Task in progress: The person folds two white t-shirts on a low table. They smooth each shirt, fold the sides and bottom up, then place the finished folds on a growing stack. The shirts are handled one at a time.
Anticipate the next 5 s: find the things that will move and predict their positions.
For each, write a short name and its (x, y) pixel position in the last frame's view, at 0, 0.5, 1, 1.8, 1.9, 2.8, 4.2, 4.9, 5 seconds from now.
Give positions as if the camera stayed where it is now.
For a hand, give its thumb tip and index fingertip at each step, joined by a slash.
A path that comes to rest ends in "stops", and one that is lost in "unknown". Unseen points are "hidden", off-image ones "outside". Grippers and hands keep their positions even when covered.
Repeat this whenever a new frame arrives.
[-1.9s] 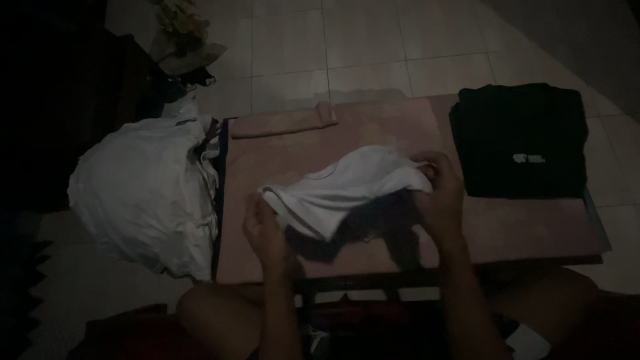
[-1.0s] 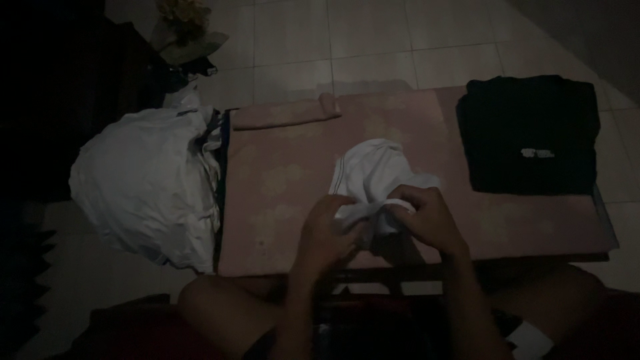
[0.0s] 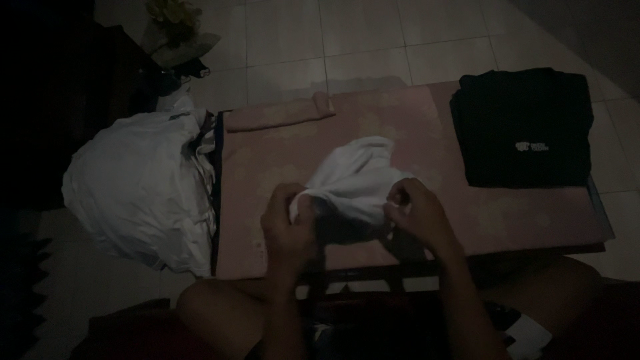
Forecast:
white t-shirt: (355, 185) (338, 185) (332, 192) (362, 208) (360, 207) (350, 204) (302, 199) (347, 182) (351, 189)
left hand: (306, 194)/(307, 194) (296, 197)/(292, 200) (280, 198)/(275, 201) (298, 215)/(297, 199) (282, 210)/(284, 198) (285, 207)/(283, 202) (209, 209)/(196, 211) (313, 213)/(310, 189) (321, 217)/(316, 179)
right hand: (384, 208)/(393, 197) (360, 192)/(362, 191) (340, 208)/(342, 201) (439, 196)/(439, 187) (434, 198)/(435, 192) (337, 234)/(339, 222) (384, 189)/(386, 181) (421, 171)/(427, 136) (422, 172)/(417, 140)

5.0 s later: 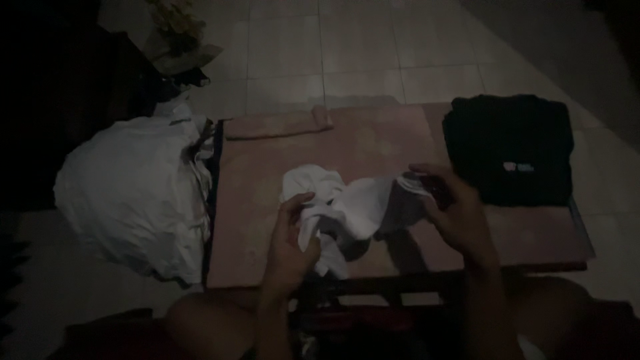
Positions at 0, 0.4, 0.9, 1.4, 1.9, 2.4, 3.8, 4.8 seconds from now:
white t-shirt: (348, 208) (356, 191) (368, 120) (335, 183) (334, 193) (322, 197) (304, 183) (313, 187)
left hand: (318, 235)/(315, 197) (312, 165)/(314, 144) (225, 167)/(225, 155) (262, 265)/(274, 255) (291, 261)/(275, 250) (238, 204)/(224, 198) (279, 189)/(274, 179) (382, 87)/(378, 89)
right hand: (416, 195)/(414, 165) (432, 133)/(423, 114) (509, 131)/(508, 110) (445, 233)/(438, 226) (401, 237)/(409, 235) (277, 141)/(278, 138) (363, 152)/(361, 143) (430, 238)/(434, 242)

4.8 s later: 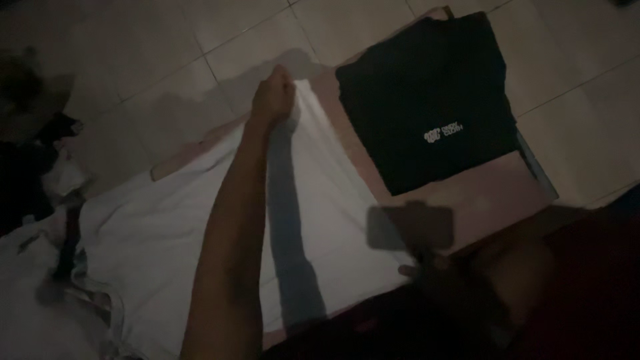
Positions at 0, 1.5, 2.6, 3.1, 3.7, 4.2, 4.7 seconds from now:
white t-shirt: (255, 240) (253, 234) (254, 226) (260, 214) (252, 221) (247, 231) (259, 231)
left hand: (289, 83)/(286, 85) (99, 184)/(95, 186) (214, 308)/(204, 302) (179, 340)/(181, 342) outside/(189, 358) outside outside
right hand: (404, 247)/(411, 244) (242, 138)/(251, 134) (339, 270)/(342, 249) (406, 255)/(429, 246) (418, 244)/(426, 237) (426, 243)/(428, 239) (429, 243)/(437, 235)

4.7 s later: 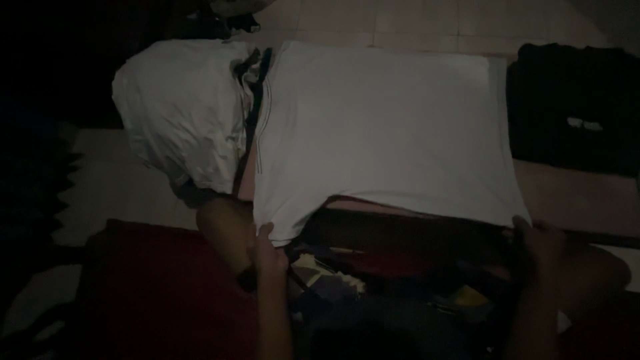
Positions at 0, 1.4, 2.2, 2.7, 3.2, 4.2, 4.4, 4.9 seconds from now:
white t-shirt: (385, 135) (393, 110) (384, 108) (374, 139) stops
left hand: (272, 225)/(263, 214) (268, 157)/(262, 157) (247, 154)/(240, 150) (247, 191)/(239, 187) (305, 141)/(292, 151) (329, 160)/(312, 138) (327, 162)/(310, 140) (317, 167)/(296, 146)
right hand: (515, 218)/(520, 220) (497, 177)/(515, 181) (516, 176)/(513, 196) (528, 219)/(538, 236) (446, 177)/(456, 170) (461, 191)/(485, 168) (463, 189)/(492, 166) (439, 184)/(464, 159)

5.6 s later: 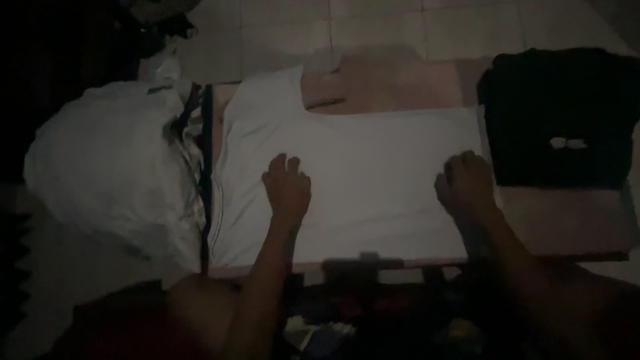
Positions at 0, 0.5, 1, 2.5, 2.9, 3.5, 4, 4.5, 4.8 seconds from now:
white t-shirt: (348, 185) (363, 188) (357, 191) (362, 207) (357, 205) (354, 211) stops
left hand: (303, 177)/(296, 160) (307, 145)/(318, 122) (252, 105)/(241, 102) (241, 170)/(226, 171) (232, 158)/(229, 175) (228, 159)/(212, 144) (224, 158)/(209, 146) (257, 179)/(240, 163) (267, 198)/(249, 177)
right hand: (441, 180)/(452, 177) (451, 131)/(449, 127) (471, 129)/(470, 121) (448, 179)/(461, 150) (339, 226)/(340, 212) (276, 263)/(276, 253) (282, 264)/(276, 256) (309, 230)/(304, 206) (333, 215)/(335, 182)

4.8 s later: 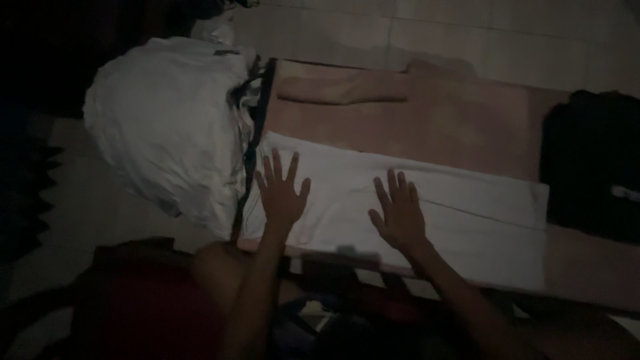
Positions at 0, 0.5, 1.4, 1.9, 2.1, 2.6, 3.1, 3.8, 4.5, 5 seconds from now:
white t-shirt: (395, 210) (395, 210) (410, 225) (401, 231) (384, 227) (375, 223) (378, 220) (353, 192) (343, 187) (343, 187)
left hand: (308, 179)/(294, 153) (346, 195)/(343, 169) (541, 182)/(542, 172) (482, 181)/(482, 178) (451, 182)/(458, 176) (456, 170)/(469, 164) (479, 176)/(480, 174) (320, 134)/(317, 138) (306, 188)/(287, 169) (312, 202)/(291, 180)
right hand: (371, 209)/(379, 177) (472, 231)/(484, 207) (519, 264)/(527, 262) (476, 280)/(482, 287) (446, 271)/(453, 274) (465, 265)/(475, 260) (478, 274)/(482, 281) (300, 233)/(311, 227) (357, 192)/(363, 158) (354, 172)/(355, 152)

